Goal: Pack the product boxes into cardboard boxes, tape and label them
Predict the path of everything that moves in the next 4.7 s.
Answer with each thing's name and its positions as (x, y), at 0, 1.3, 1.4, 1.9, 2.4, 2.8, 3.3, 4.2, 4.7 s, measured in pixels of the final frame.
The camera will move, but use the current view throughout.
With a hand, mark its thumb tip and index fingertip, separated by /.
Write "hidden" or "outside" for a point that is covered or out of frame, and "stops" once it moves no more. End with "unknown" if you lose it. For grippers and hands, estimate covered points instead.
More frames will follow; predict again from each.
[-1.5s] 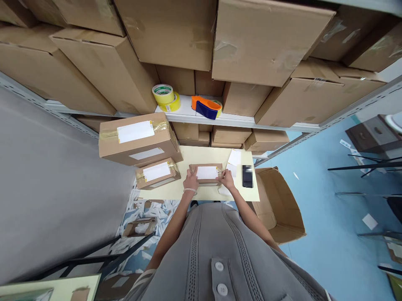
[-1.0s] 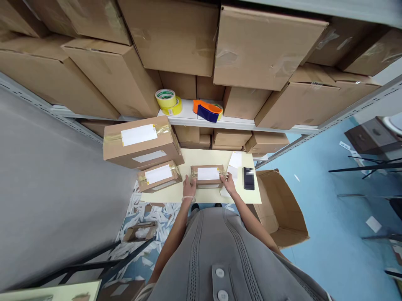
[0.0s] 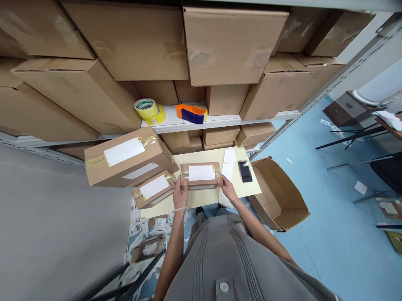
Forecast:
small taped cardboard box with white label: (201, 176) (240, 186) (246, 188) (266, 185) (268, 189) stops
left hand: (185, 182)/(180, 176) (248, 200)/(239, 190) (258, 202)/(248, 192) (288, 190)/(278, 183) (281, 187)/(272, 178) (267, 179)/(257, 172) (230, 189)/(222, 182) (137, 213)/(130, 211) (147, 208)/(142, 206)
right hand: (218, 179)/(217, 173) (287, 189)/(281, 184) (296, 190)/(290, 186) (325, 186)/(319, 183) (320, 181)/(320, 177) (319, 181)/(316, 176) (290, 174)/(286, 168) (181, 186)/(180, 178) (173, 195)/(174, 185)

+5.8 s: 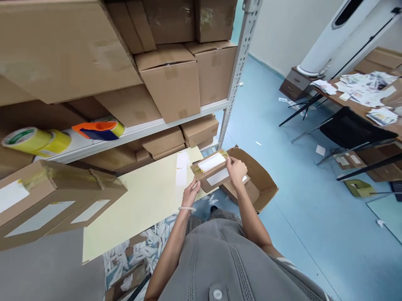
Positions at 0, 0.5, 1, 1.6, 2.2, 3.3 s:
small taped cardboard box with two white labels: (213, 169) (234, 168) stops
left hand: (199, 181)/(195, 177) (225, 168)/(217, 161) (179, 175)/(171, 168) (75, 278)/(68, 280) outside unknown
right hand: (228, 158)/(228, 160) (245, 151)/(251, 146) (216, 159)/(216, 152) (133, 190)/(127, 181) (108, 267)/(97, 259) outside

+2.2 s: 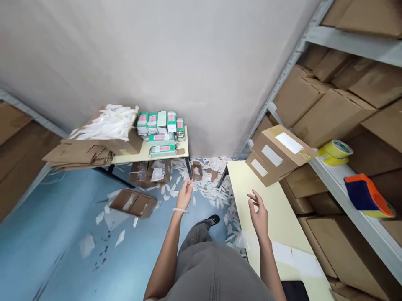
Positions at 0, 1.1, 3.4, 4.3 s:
green and pink product box: (163, 150) (163, 150) (183, 163) (254, 207)
left hand: (193, 183)/(189, 175) (108, 172)/(115, 166) (177, 156)/(180, 155) (248, 193)/(246, 197)
right hand: (251, 201)/(253, 191) (155, 163)/(164, 157) (185, 161)/(192, 160) (266, 210)/(275, 210)

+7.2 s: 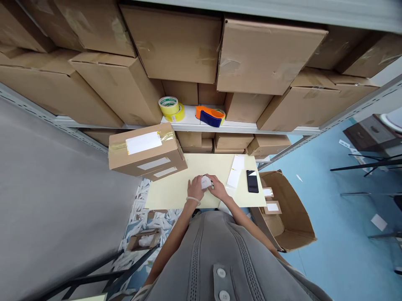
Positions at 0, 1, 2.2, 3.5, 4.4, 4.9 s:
green and pink product box: (205, 182) (210, 173) (205, 176) stops
left hand: (204, 189)/(204, 178) (205, 174)/(209, 169) (201, 173)/(203, 174) (206, 184)/(203, 170) (206, 187)/(204, 174) (205, 185)/(201, 174)
right hand: (210, 188)/(206, 174) (208, 178)/(209, 168) (208, 173)/(206, 172) (204, 180)/(204, 170) (206, 181)/(207, 171) (205, 178)/(207, 167)

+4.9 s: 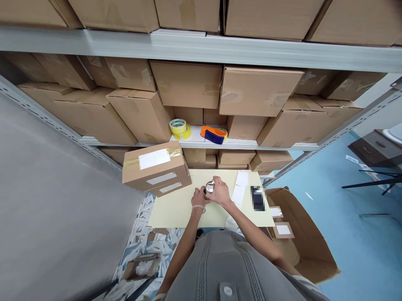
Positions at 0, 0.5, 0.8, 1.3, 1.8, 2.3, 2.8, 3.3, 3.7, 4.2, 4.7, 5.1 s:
cream white bottle: (210, 187) (226, 178) (230, 177) (218, 185) (221, 187) (230, 182) (227, 185) (229, 188) (226, 184) (227, 183) (234, 188) (224, 191)
left hand: (209, 201)/(205, 190) (211, 198)/(200, 178) (221, 191)/(209, 166) (210, 180)/(204, 176) (197, 175)/(207, 178) (218, 190)/(209, 167) (232, 198)/(224, 185) (224, 193)/(223, 181) (222, 190)/(211, 171) (233, 198)/(227, 184) (226, 200)/(224, 181) (227, 189)/(216, 173)
right hand: (210, 193)/(211, 182) (244, 171)/(245, 168) (248, 175)/(245, 175) (242, 179)/(231, 180) (236, 186)/(236, 181) (244, 179)/(238, 183) (230, 186)/(222, 188) (227, 192)/(233, 172) (242, 182)/(240, 184) (228, 188)/(220, 191) (260, 176)/(250, 171) (235, 185)/(230, 188)

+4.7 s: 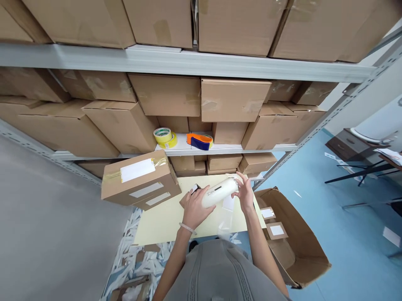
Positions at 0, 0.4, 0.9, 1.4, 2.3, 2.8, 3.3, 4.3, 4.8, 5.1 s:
green and pink product box: (194, 191) (194, 191) (194, 191) (191, 197) (188, 199) (189, 200) (191, 195) (197, 197) (199, 197) (200, 197)
cream white bottle: (220, 192) (211, 197) (220, 184) (201, 185) (198, 192) (197, 193) (196, 191) hidden hidden hidden
left hand: (213, 206)/(210, 187) (212, 194)/(201, 179) (187, 198)/(186, 194) (189, 204)/(182, 196) (192, 205)/(190, 197) (192, 206)/(190, 197) (185, 200)/(180, 195) (200, 195)/(193, 185) (201, 194)/(196, 185) (202, 194)/(197, 186)
right hand: (244, 178)/(235, 174) (222, 190)/(218, 193) (234, 181)/(232, 182) (205, 183)/(210, 177) (195, 198)/(197, 192) (195, 193)/(196, 191) (205, 198)/(201, 189) (198, 200)/(199, 201) (199, 202)/(200, 202) (201, 203)/(200, 203)

